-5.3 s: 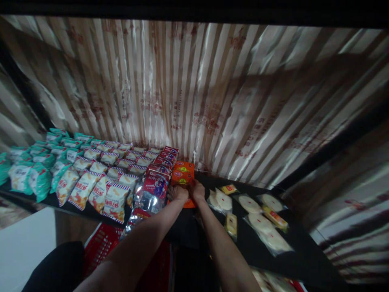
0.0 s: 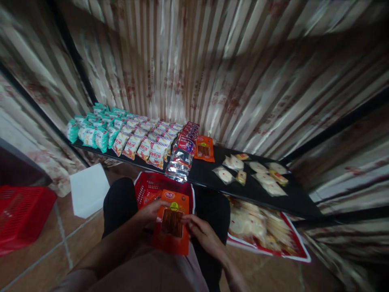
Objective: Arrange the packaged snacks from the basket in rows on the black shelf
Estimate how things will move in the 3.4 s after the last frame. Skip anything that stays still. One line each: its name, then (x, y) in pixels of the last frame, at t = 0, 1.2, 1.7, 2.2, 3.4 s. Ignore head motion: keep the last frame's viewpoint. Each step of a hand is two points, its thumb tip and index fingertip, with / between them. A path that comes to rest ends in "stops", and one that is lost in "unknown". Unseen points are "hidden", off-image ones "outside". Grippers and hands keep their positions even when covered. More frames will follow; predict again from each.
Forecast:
orange spicy strip packet: (172, 222) (214, 188) (211, 165) (207, 153) (206, 154)
left hand: (174, 204)/(175, 207) (219, 175)/(217, 173) (211, 164)/(203, 158) (211, 156)/(206, 152) (209, 154)/(206, 151)
right hand: (189, 225)/(180, 221) (226, 185)/(224, 185) (219, 162)/(218, 161) (214, 153)/(215, 151) (205, 142)/(203, 139)

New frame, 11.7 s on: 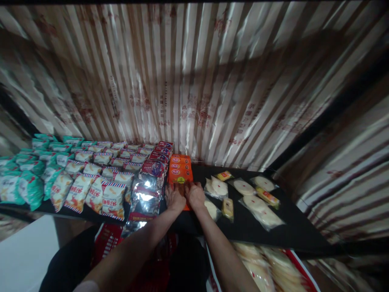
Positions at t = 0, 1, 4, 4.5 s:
orange spicy strip packet: (181, 187) (181, 189) (180, 179) (180, 179)
orange spicy strip packet: hidden hidden (108, 286) outside
clear-wrapped round rice cracker: (211, 210) (217, 204) (220, 206) (220, 206)
left hand: (182, 196)/(176, 186) (187, 214)/(188, 204) unknown
right hand: (187, 186)/(188, 184) (212, 200)/(210, 196) (122, 275)/(123, 277) (143, 271)/(145, 270)

